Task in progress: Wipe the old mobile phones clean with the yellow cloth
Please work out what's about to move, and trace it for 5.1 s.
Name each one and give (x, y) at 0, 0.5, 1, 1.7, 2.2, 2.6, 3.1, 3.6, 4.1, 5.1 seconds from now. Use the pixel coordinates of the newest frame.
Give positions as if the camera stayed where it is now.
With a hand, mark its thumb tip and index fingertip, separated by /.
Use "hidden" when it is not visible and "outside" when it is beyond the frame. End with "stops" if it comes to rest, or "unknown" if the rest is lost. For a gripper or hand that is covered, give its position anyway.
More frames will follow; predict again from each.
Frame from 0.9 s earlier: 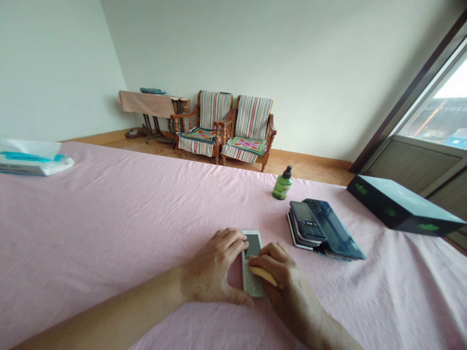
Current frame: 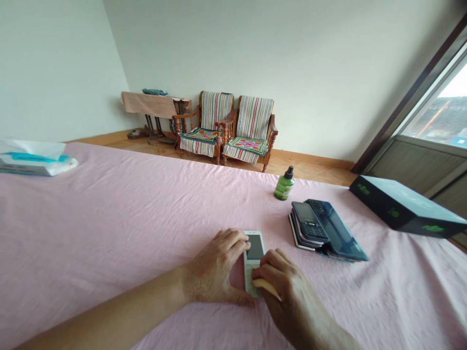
yellow cloth: (267, 286) (275, 281) (272, 278) (270, 286) (285, 273) (279, 280) (266, 285) (263, 285) (286, 276) (268, 291)
right hand: (259, 280)/(252, 295) (271, 277)/(264, 293) (268, 271)/(256, 278) (266, 278)/(258, 293) (281, 273)/(271, 282) (276, 277)/(266, 289) (258, 280)/(253, 294) (260, 278)/(249, 290) (283, 277)/(271, 285) (261, 283)/(251, 296)

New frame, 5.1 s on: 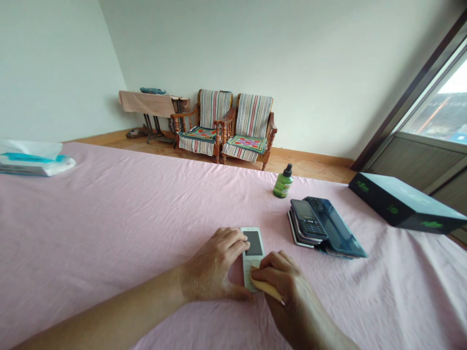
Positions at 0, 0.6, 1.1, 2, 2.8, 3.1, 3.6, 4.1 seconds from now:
yellow cloth: (267, 289) (257, 288) (269, 281) (275, 277) (255, 278) (280, 266) (280, 277) (266, 281)
left hand: (258, 301)/(255, 251) (257, 299)/(255, 253) (258, 300)/(256, 251) (255, 292)/(254, 241) (248, 282)/(254, 242) (254, 292)/(253, 241) (253, 292)/(254, 241) (250, 290)/(255, 241)
right hand: (260, 281)/(249, 294) (251, 284)/(243, 296) (264, 275)/(254, 278) (269, 269)/(259, 275) (247, 269)/(242, 282) (269, 263)/(259, 266) (271, 272)/(262, 282) (254, 272)/(252, 287)

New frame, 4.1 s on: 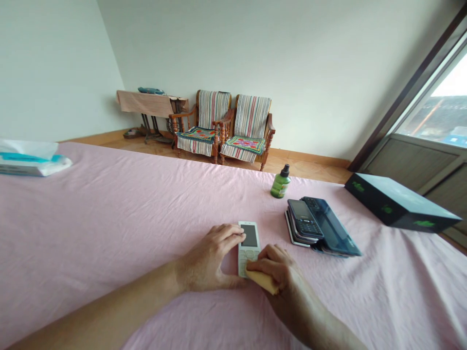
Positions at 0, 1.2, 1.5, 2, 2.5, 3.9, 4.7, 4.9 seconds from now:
yellow cloth: (263, 280) (278, 276) (276, 279) (265, 287) (261, 287) (257, 288) (263, 298) (261, 298)
left hand: (247, 289)/(252, 241) (244, 288)/(250, 240) (245, 289)/(251, 242) (245, 286)/(251, 241) (241, 282)/(252, 241) (234, 280)/(253, 242) (239, 282)/(252, 241) (241, 282)/(252, 242)
right hand: (251, 271)/(249, 286) (275, 276)/(263, 283) (273, 277)/(263, 286) (255, 277)/(252, 294) (250, 274)/(244, 287) (255, 280)/(233, 277) (255, 283)/(243, 295) (253, 282)/(243, 298)

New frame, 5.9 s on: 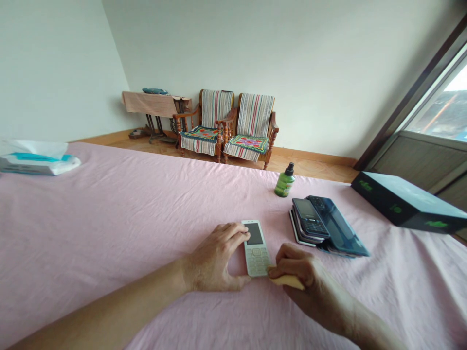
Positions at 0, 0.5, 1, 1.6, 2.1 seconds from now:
yellow cloth: (287, 282) (281, 267) (276, 261) (284, 264) (282, 264)
left hand: (248, 281)/(256, 240) (250, 285)/(255, 240) (247, 282)/(256, 240) (253, 285)/(259, 240) (242, 261)/(255, 255)
right hand: (279, 276)/(275, 292) (274, 266)/(261, 268) (270, 260)/(259, 264) (271, 262)/(266, 270) (264, 257)/(263, 269)

